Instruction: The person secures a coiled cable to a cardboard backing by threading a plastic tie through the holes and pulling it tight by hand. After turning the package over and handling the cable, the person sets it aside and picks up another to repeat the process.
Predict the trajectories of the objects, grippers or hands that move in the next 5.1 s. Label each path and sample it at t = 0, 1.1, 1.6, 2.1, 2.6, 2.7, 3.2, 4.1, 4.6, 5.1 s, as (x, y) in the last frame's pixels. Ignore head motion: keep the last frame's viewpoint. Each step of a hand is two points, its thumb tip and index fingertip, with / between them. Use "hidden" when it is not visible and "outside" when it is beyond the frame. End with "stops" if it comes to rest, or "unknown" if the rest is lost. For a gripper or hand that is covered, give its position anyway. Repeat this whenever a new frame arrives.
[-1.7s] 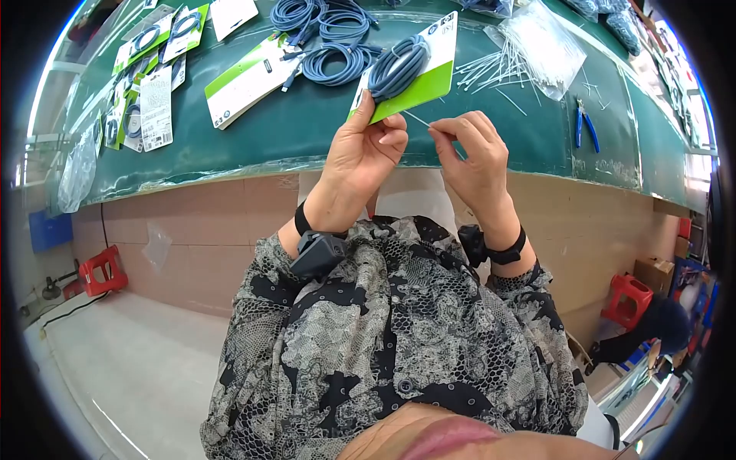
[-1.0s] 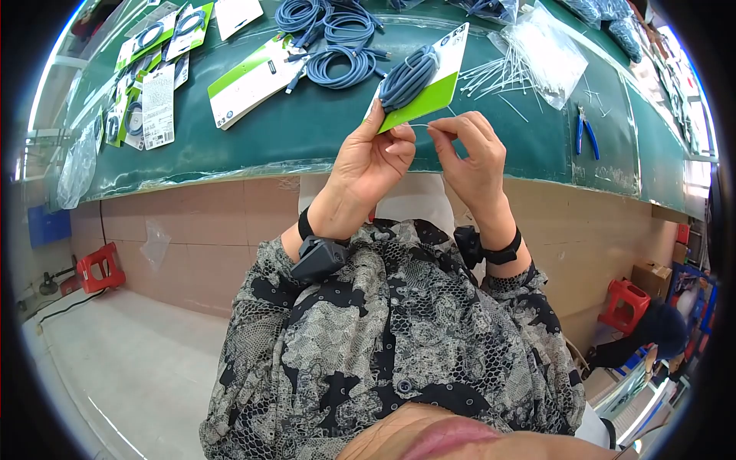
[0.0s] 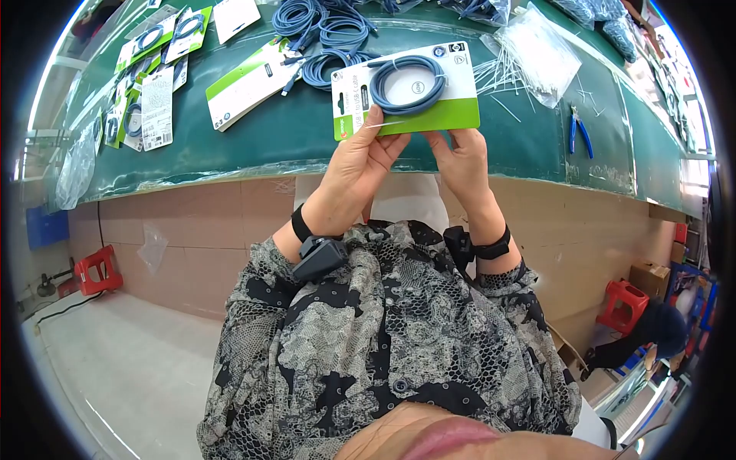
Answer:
green and white card with coiled blue cable: (405, 90) (392, 108) (391, 103) (404, 119) (431, 143) (433, 143) (449, 200) (423, 170) (407, 167) (412, 223)
white plastic zip tie: (389, 123) hidden (408, 148) (397, 83) (413, 98) (422, 110) (449, 117) (410, 116) (404, 106) hidden
left hand: (374, 108)/(381, 101) (375, 121)/(383, 112) (377, 133)/(367, 105) (383, 137)/(377, 113) (403, 160)/(402, 134) (405, 161)/(403, 140) (425, 194)/(433, 165) (403, 191)/(404, 151) (370, 167)/(387, 143) (379, 236)/(398, 191)
right hand: (426, 130)/(429, 114) (403, 145)/(399, 138) (421, 154)/(420, 156) (420, 165)/(415, 161) (419, 167)/(413, 167) (422, 169)/(415, 167) (434, 191)/(428, 162) (448, 156)/(439, 137) (415, 214)/(407, 212) (440, 223)/(428, 225)

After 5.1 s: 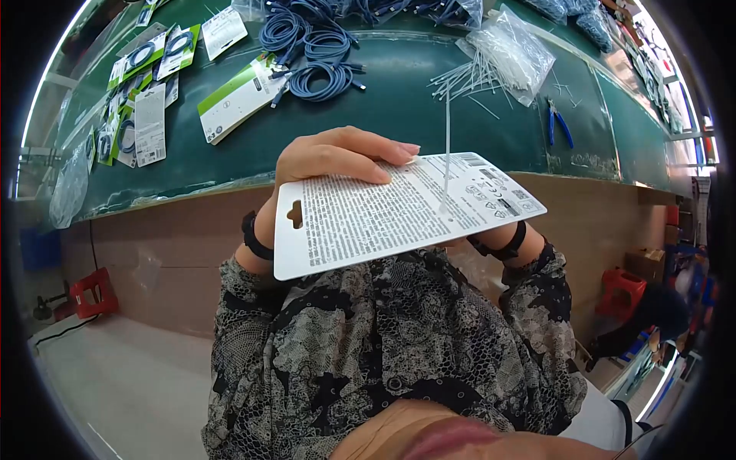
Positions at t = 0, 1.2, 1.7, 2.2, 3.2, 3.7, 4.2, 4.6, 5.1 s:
green and white card with coiled blue cable: (400, 210) (399, 239) (401, 236) (390, 106) (372, 114) (376, 132) (385, 174) (400, 195) (376, 125)
white plastic zip tie: hidden hidden hidden (392, 182) (383, 154) hidden hidden hidden (380, 169)
left hand: (370, 220)/(385, 177) (377, 242)/(387, 195) (385, 240)/(396, 199) (360, 130)/(362, 106) (355, 140)/(344, 114) (359, 153)/(350, 133) (372, 193)/(359, 157) (381, 199)/(372, 170) (334, 152)/(341, 122)
right hand: (427, 213)/(416, 214) (438, 234)/(431, 233) (418, 242)/(412, 242) (395, 216)/(392, 211) (403, 147)/(400, 138) (399, 148)/(395, 138) (403, 167)/(401, 153) (412, 178)/(405, 164) (431, 134)/(442, 109)

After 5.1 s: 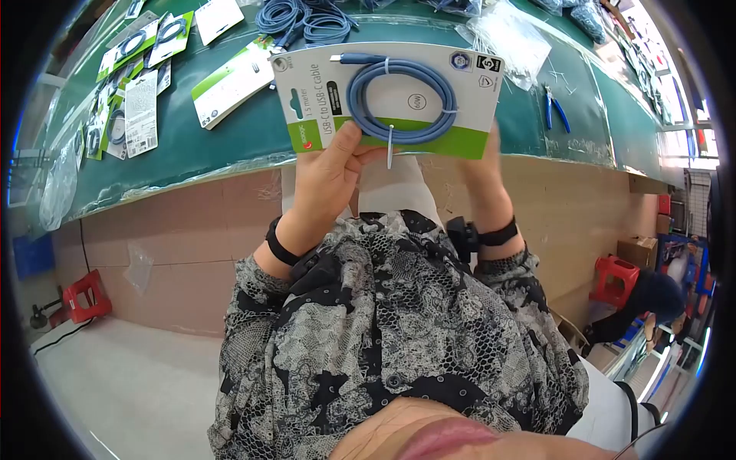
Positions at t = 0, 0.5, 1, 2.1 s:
green and white card with coiled blue cable: (389, 99) (399, 106) (377, 99) (346, 69)
white plastic zip tie: (390, 146) (405, 142) (397, 120) (345, 105)
left hand: (346, 126)/(351, 96) (366, 127)/(379, 110) (355, 124)/(368, 108) (368, 111)/(361, 97)
right hand: (442, 111)/(452, 86) (405, 123)/(412, 93) (399, 124)/(396, 108) (395, 86)/(404, 76)

